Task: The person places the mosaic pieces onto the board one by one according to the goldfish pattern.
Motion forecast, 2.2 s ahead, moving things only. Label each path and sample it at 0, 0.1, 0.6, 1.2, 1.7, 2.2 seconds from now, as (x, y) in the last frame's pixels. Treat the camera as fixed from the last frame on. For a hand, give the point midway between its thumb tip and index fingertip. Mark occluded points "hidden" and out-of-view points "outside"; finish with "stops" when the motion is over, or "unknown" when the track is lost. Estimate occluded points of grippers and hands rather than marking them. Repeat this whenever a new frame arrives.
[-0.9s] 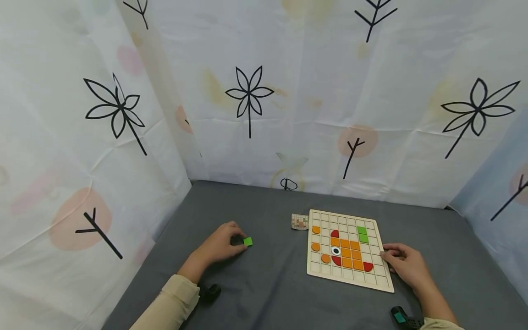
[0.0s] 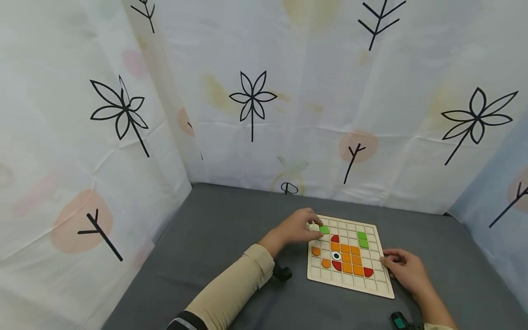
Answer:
green square mosaic tile: (324, 230) (333, 231) (363, 240) (373, 246) stops
left hand: (323, 233) (332, 234) (363, 243) (374, 249) stops

